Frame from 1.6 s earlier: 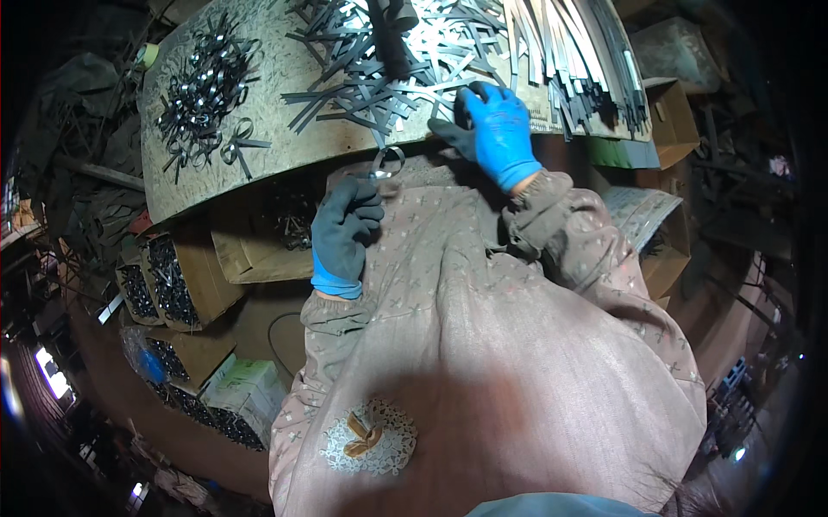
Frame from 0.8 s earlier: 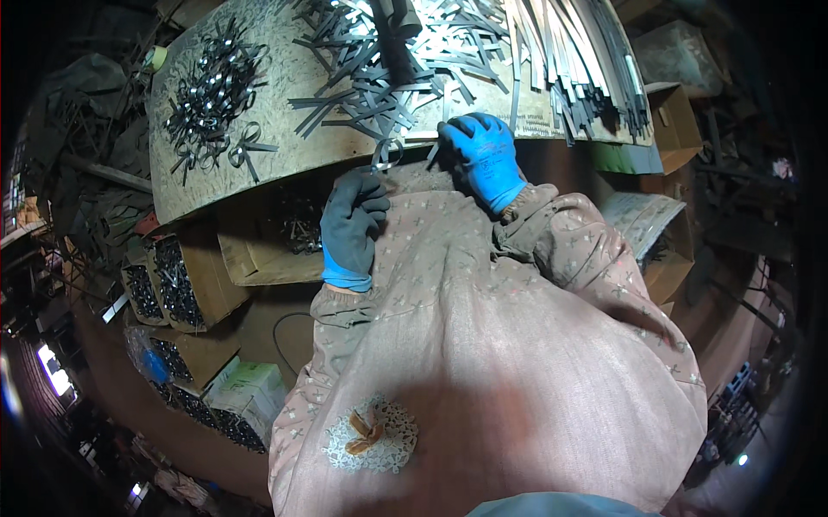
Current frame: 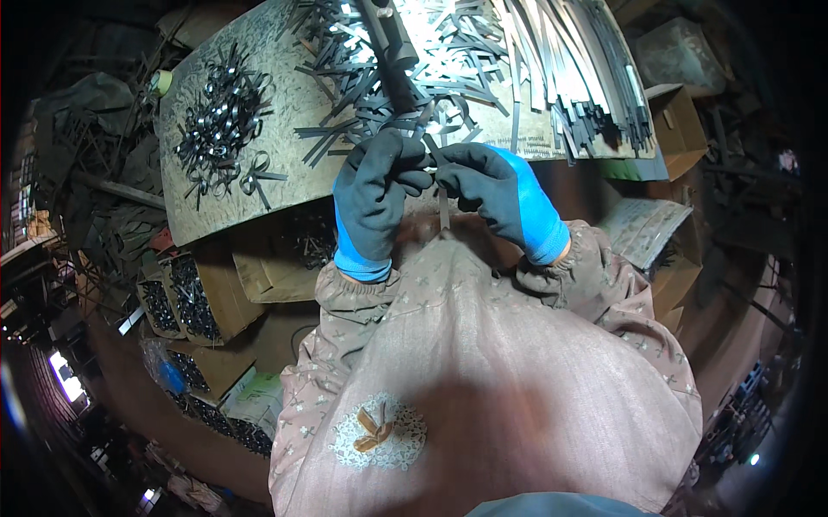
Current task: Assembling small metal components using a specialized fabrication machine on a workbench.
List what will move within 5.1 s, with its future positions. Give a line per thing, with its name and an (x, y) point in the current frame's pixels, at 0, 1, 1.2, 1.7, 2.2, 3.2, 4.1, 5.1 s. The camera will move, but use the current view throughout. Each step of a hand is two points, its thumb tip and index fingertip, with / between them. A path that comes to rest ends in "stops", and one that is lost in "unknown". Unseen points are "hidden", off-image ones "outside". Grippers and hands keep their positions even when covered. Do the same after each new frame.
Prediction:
metal strip curled into a double loop: (417, 153) (404, 76) (411, 37) (397, 8) (384, 15) (445, 131) (378, 44) hidden
Y-shaped flat metal piece: (441, 178) (426, 123) (417, 97) (404, 66) (394, 62) (443, 96) (380, 61) hidden
left hand: (386, 185)/(410, 144) (371, 130)/(394, 89) (362, 93)/(386, 57) (364, 47)/(373, 23) (364, 32)/(371, 28) (412, 106)/(414, 96) (362, 15)/(354, 13) (231, 142)/(225, 118)
right hand: (445, 171)/(436, 158) (434, 120)/(420, 112) (426, 91)/(414, 88) (412, 55)/(403, 54) (419, 67)/(403, 60) (486, 77)/(489, 47) (403, 84)/(382, 56) (540, 150)/(532, 120)

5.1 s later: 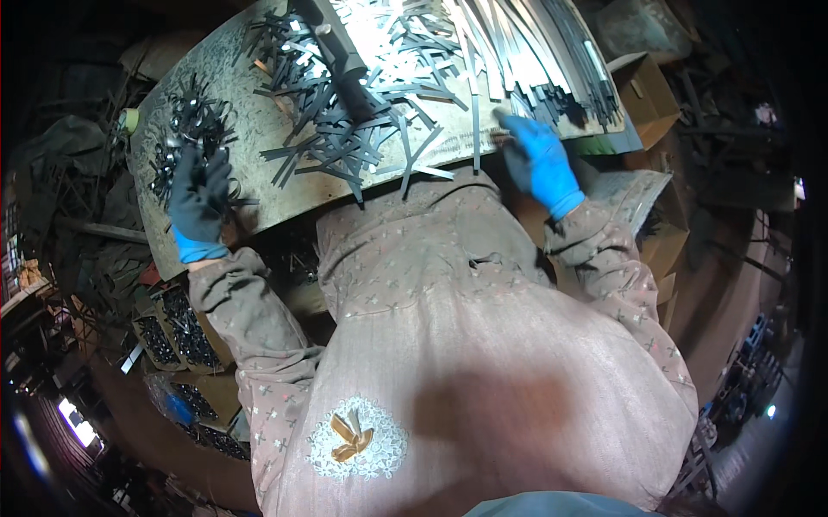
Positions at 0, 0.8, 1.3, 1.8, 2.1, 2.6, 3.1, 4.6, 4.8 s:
metal strip curled into a double loop: hidden (264, 145) (246, 141) (238, 149) stops
Y-shaped flat metal piece: hidden (258, 158) (245, 151) (239, 163) stops
long bendable metal strip: hidden (559, 101) (516, 105) (477, 124) (454, 122) (348, 154) (382, 67) (339, 39) (389, 72)
left hand: (205, 170)/(197, 146) (262, 168)/(263, 161) (244, 159)/(237, 151) (333, 137)/(299, 129) (322, 161)/(304, 140) (396, 158)/(400, 112) (375, 76)/(374, 67) (353, 76)/(347, 65) (368, 100)/(366, 85)
right hand: (510, 142)/(499, 112) (633, 164)/(638, 133) (601, 160)/(608, 122) (573, 174)/(575, 120) (544, 173)/(549, 114) (466, 156)/(446, 101) (406, 70)/(397, 49) (375, 51)/(351, 38) (391, 40)/(370, 38)

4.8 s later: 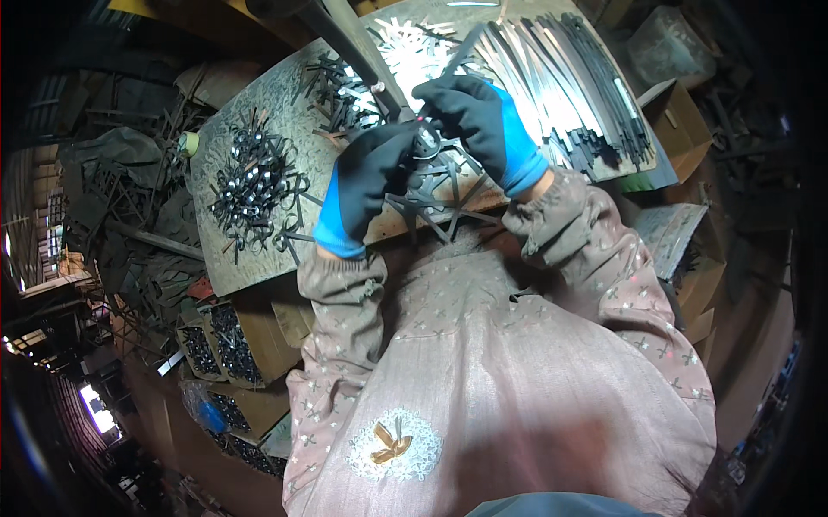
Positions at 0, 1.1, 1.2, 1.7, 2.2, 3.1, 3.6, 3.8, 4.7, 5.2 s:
long bendable metal strip: (431, 127) (447, 130) (448, 125) (451, 135) (406, 137) (384, 100) (388, 104) (387, 101) (379, 233) (394, 236)
left hand: (413, 153)/(412, 137) (454, 165)/(405, 132) (451, 170)/(404, 133) (449, 183)/(406, 142) (399, 150)/(387, 130) (361, 87)/(367, 57) (356, 94)/(359, 70) (355, 120)/(369, 96) (373, 273)/(360, 237) (394, 264)/(378, 229)
right hand: (431, 98)/(413, 95) (466, 125)/(447, 100) (466, 122)/(446, 95) (478, 118)/(446, 98) (435, 119)/(424, 97) (424, 101)/(408, 98) (421, 105)/(397, 95) (433, 112)/(401, 94) (480, 222)/(483, 201) (513, 157)/(503, 152)

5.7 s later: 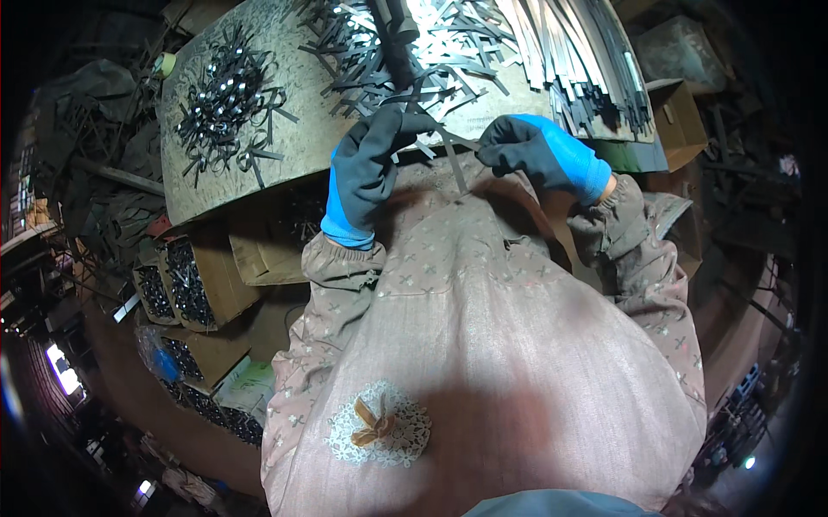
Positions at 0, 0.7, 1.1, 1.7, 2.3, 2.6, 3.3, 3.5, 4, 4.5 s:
long bendable metal strip: (424, 106) (419, 116) (408, 101) (400, 33) outside outside (424, 81) (456, 99) (459, 93) (397, 58)
Y-shaped flat metal piece: (449, 141) (445, 147) (435, 137) (417, 72) (406, 32) (404, 28) (432, 51) (448, 68) (445, 79) (394, 72)
left hand: (398, 150)/(413, 106) (385, 152)/(409, 97) (382, 135)/(404, 93) (375, 68)/(384, 25) (359, 8)/outside (365, 1)/outside (412, 59)/(402, 57) (419, 83)/(421, 79) (404, 68)/(414, 62) (378, 25)/(382, 29)
right hand: (490, 158)/(484, 151) (448, 155)/(434, 145) (440, 137)/(421, 130) (420, 78)/(406, 64) (419, 33)/(394, 35) (415, 30)/(391, 21) (445, 68)/(442, 40) (465, 57)/(454, 52) (487, 88)/(439, 53) (434, 99)/(394, 69)

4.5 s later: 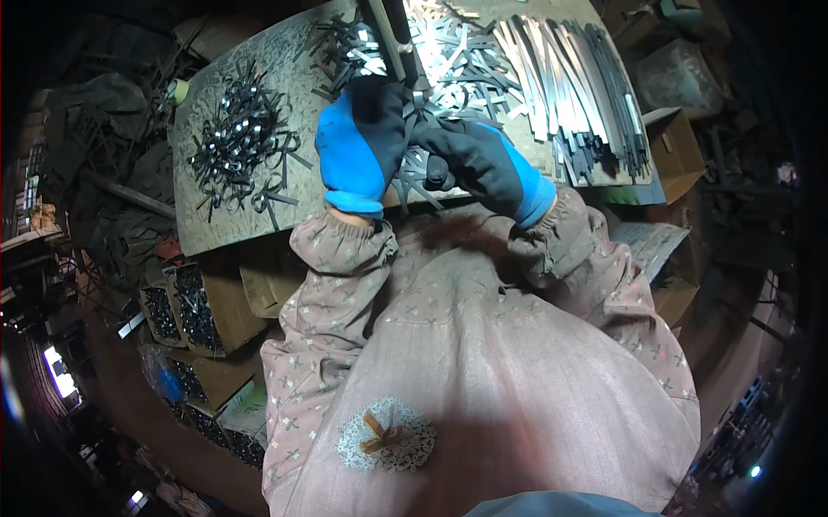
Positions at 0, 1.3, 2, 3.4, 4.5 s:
long bendable metal strip: (414, 123) (255, 105) hidden hidden hidden
Y-shaped flat metal piece: (411, 137) (255, 116) hidden hidden hidden
long bendable metal strip: hidden hidden (544, 99) (407, 207) (415, 39)
left hand: (397, 89)/(400, 92) (254, 131)/(259, 103) (331, 215)/(330, 192) (443, 213)/(440, 166) (422, 69)/(435, 70)
right hand: (447, 163)/(411, 134) (519, 191)/(515, 154) (515, 155)/(528, 141) (499, 203)/(490, 154) (433, 76)/(430, 49)

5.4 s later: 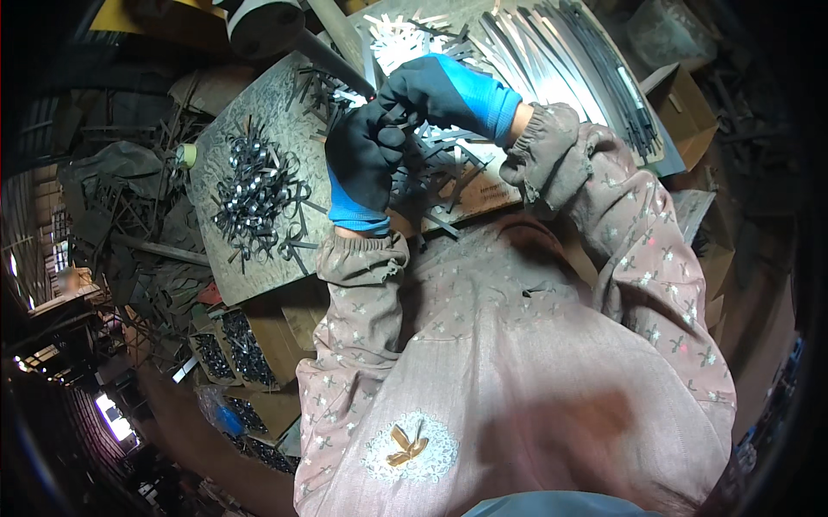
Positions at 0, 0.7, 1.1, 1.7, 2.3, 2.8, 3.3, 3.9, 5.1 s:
long bendable metal strip: (379, 93) (436, 153) (436, 184) (436, 197) (425, 191) (385, 122) (382, 111) (374, 109) (424, 252)
left hand: (399, 120)/(388, 107) (449, 184)/(429, 175) (451, 199)/(423, 199) (460, 214)/(427, 208) (437, 203)/(413, 183) (353, 118)/(332, 94) (359, 97)/(358, 67) (349, 98)/(354, 77) (414, 293)/(408, 263)
right hand: (408, 107)/(383, 100) (434, 141)/(428, 123) (446, 166)/(431, 145) (447, 161)/(426, 143) (454, 162)/(431, 128) (412, 99)/(413, 82) (417, 114)/(403, 109) (412, 108)/(390, 98) (474, 222)/(460, 207)

